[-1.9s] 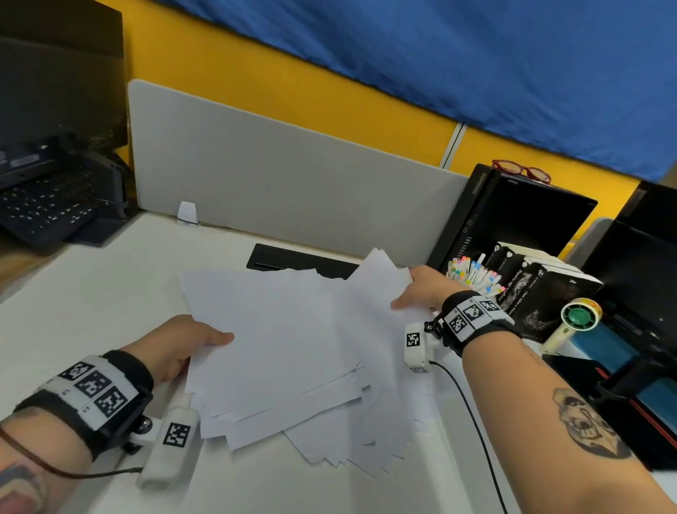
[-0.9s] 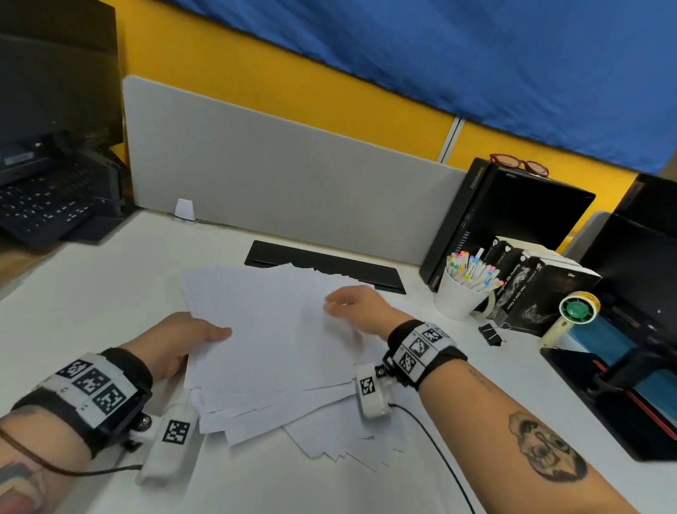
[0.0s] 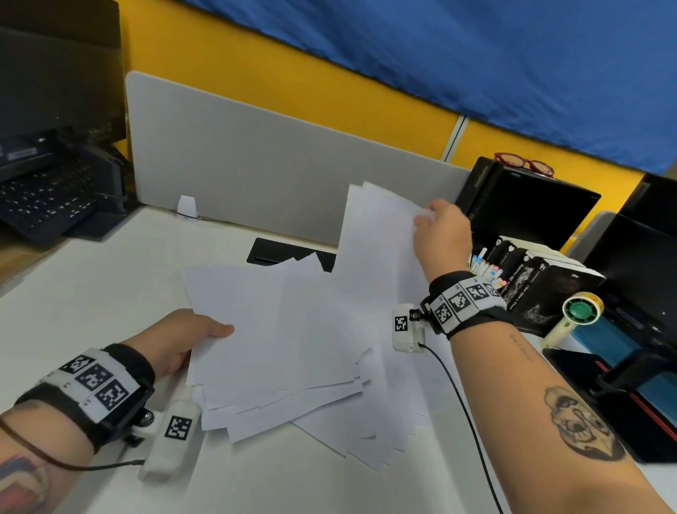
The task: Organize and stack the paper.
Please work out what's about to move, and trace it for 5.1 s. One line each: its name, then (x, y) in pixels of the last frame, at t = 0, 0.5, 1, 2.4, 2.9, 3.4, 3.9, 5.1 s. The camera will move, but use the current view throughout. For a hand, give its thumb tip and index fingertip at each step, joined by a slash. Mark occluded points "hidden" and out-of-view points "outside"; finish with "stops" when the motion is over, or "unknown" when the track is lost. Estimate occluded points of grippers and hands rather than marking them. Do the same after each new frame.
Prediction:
left hand: (230, 337)/(228, 333) (194, 261)/(234, 292) (235, 336)/(232, 330) (235, 335)/(231, 328) (236, 334)/(232, 327) (236, 334)/(234, 326) (236, 336)/(233, 329) (235, 334)/(227, 332)
right hand: (429, 217)/(425, 218) (312, 331)/(311, 325) (370, 310)/(381, 297) (391, 318)/(388, 287) (372, 282)/(373, 305) (386, 287)/(381, 284) (394, 306)/(396, 294) (398, 309)/(392, 311)

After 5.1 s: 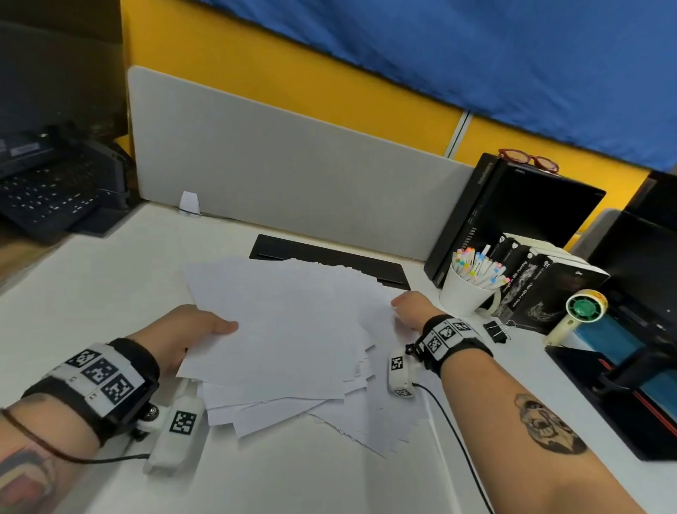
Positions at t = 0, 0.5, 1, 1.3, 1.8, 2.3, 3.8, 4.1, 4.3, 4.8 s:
stack of white paper: (273, 339) (272, 338) (271, 337) (272, 337) (267, 329) (267, 328) (268, 342) (272, 331) (269, 327) (239, 307)
left hand: (238, 330)/(230, 328) (237, 332)/(230, 328) (238, 331)/(229, 327) (236, 330)/(233, 326) (233, 325)/(226, 324) (232, 326)/(229, 323) (192, 250)/(223, 279) (203, 259)/(224, 277) (229, 307)/(212, 310) (189, 303)/(178, 286)
right hand: (401, 306)/(395, 308) (384, 341)/(388, 328) (385, 328)/(392, 311) (384, 331)/(402, 310) (436, 257)/(433, 249) (420, 282)/(425, 271) (365, 311)/(369, 287) (354, 316)/(351, 310) (345, 323)/(335, 319) (364, 333)/(393, 323)

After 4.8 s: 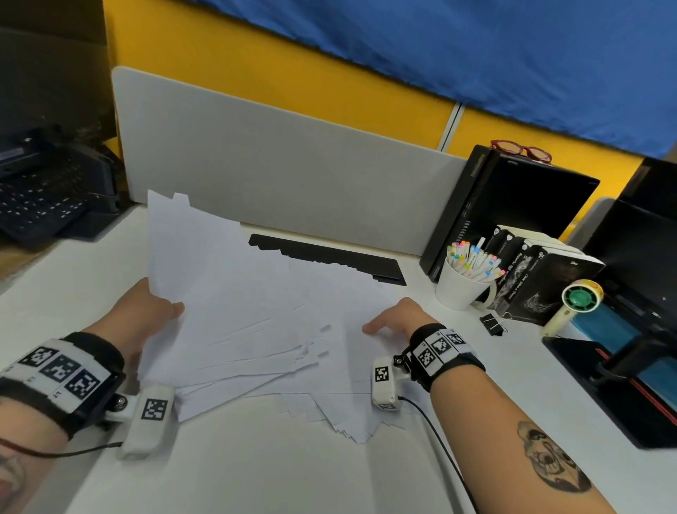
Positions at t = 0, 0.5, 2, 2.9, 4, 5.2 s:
stack of white paper: (233, 307) (236, 315) (252, 332) (255, 330) (260, 331) (255, 328)
left hand: (181, 305)/(170, 288) (184, 310)/(171, 299) (215, 277)/(212, 290) (219, 327)/(214, 321) (199, 259)/(204, 275) (222, 329)/(215, 326)
right hand: (359, 330)/(389, 319) (357, 323)/(392, 301) (298, 320)/(309, 319) (380, 315)/(392, 291) (347, 298)/(361, 294) (439, 238)/(435, 237)

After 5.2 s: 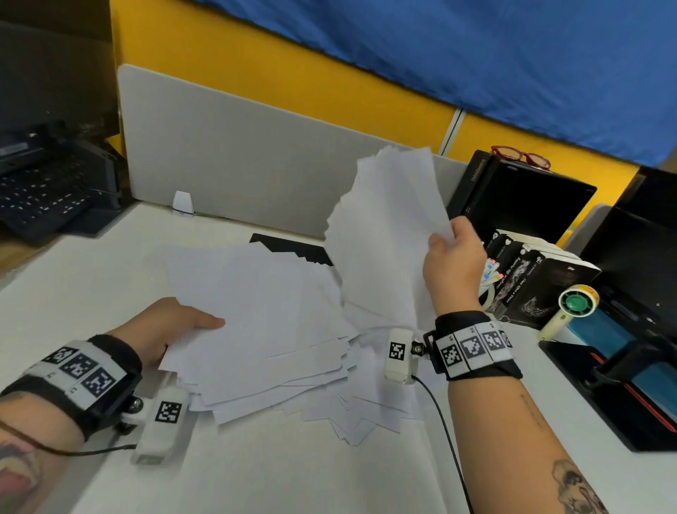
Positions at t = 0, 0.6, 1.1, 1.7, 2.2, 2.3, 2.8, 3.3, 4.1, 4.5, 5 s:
stack of white paper: (256, 326) (264, 328) (253, 309) (296, 184) (294, 183) (294, 226) (298, 239) (295, 244) (294, 257) (290, 266) (294, 269)
left hand: (224, 327)/(216, 324) (213, 265)/(210, 280) (230, 302)/(214, 277) (247, 225)/(223, 167) (246, 191)/(242, 157) (251, 205)/(246, 162) (273, 189)/(265, 96) (268, 186)/(286, 114) (244, 162)/(298, 139) (232, 156)/(238, 144) (246, 221)/(262, 210)
right hand: (440, 241)/(437, 240) (324, 302)/(332, 293) (299, 280)/(340, 271) (347, 233)/(350, 212) (356, 205)/(364, 177) (365, 206)/(369, 178) (365, 216)/(371, 148) (352, 218)/(339, 113) (366, 210)/(356, 170) (378, 204)/(376, 180) (352, 248)/(343, 237)

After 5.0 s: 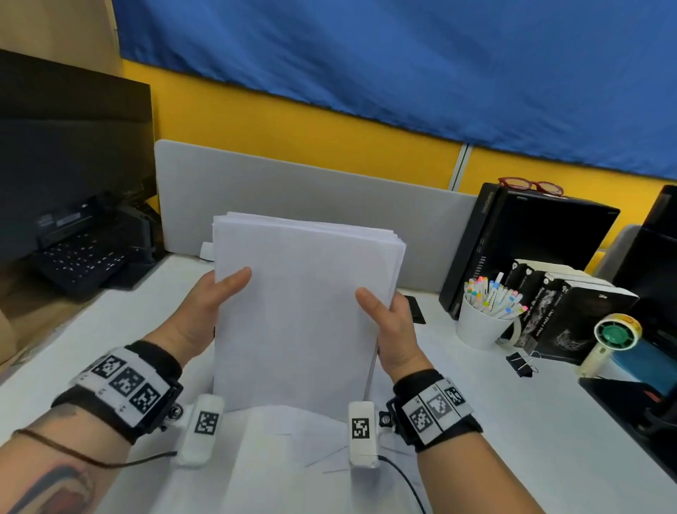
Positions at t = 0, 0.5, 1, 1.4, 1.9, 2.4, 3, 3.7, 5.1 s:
stack of white paper: (300, 316) (300, 316) (299, 320) (301, 322) (298, 322) (298, 322) (300, 320) (288, 350) (284, 379)
fanned bunch of white sheets: hidden hidden hidden hidden hidden hidden hidden (386, 368) (401, 316)
left hand: (251, 277)/(271, 261) (255, 252)/(276, 222) (261, 238)/(269, 210) (246, 262)/(265, 226) (234, 260)/(251, 235) (248, 257)/(253, 229) (260, 272)/(274, 250) (258, 341)/(259, 333) (257, 380)/(255, 377)
right hand: (355, 293)/(350, 281) (360, 271)/(363, 216) (362, 267)/(371, 248) (360, 270)/(374, 245) (356, 277)/(366, 248) (361, 267)/(368, 243) (368, 264)/(381, 244) (356, 329)/(368, 322) (470, 304)/(462, 291)

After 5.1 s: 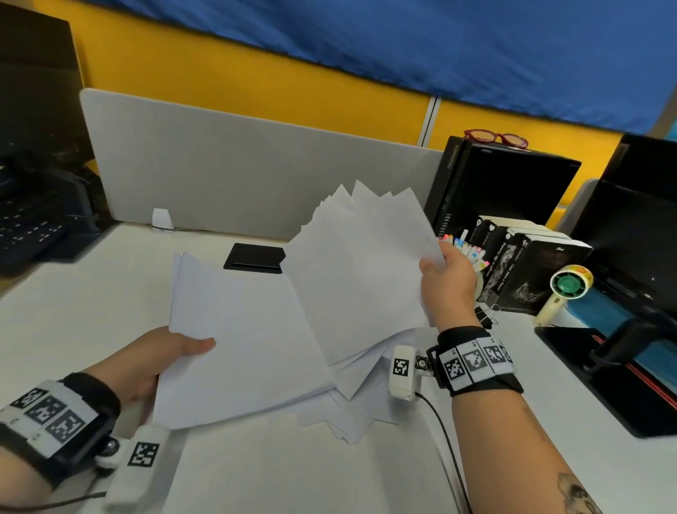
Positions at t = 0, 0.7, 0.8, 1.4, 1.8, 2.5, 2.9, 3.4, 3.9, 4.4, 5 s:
stack of white paper: (243, 344) (244, 344) (244, 345) (248, 342) (245, 354) (245, 360) (248, 348) (270, 343) (275, 344) (282, 343) (282, 340)
fanned bunch of white sheets: (362, 276) (351, 310) (351, 308) (392, 240) (328, 273) (289, 301) (279, 344) (278, 348) (287, 357) (299, 353) (290, 343)
left hand: (213, 347)/(212, 345) (212, 349)/(214, 343) (212, 348)/(214, 344) (222, 345)/(217, 330) (203, 291)/(227, 312) (198, 301)/(209, 309) (224, 322)/(219, 330) (178, 287)/(207, 316) (219, 313)/(219, 329) (188, 297)/(201, 333) (199, 310)/(197, 317)
right hand: (430, 260)/(422, 247) (376, 320)/(385, 314) (362, 315)/(376, 301) (417, 276)/(426, 273) (361, 303)/(359, 290) (338, 335)/(327, 312) (334, 349)/(318, 332) (354, 306)/(352, 301) (361, 337)/(368, 314) (374, 292)/(357, 282) (361, 305)/(375, 281)

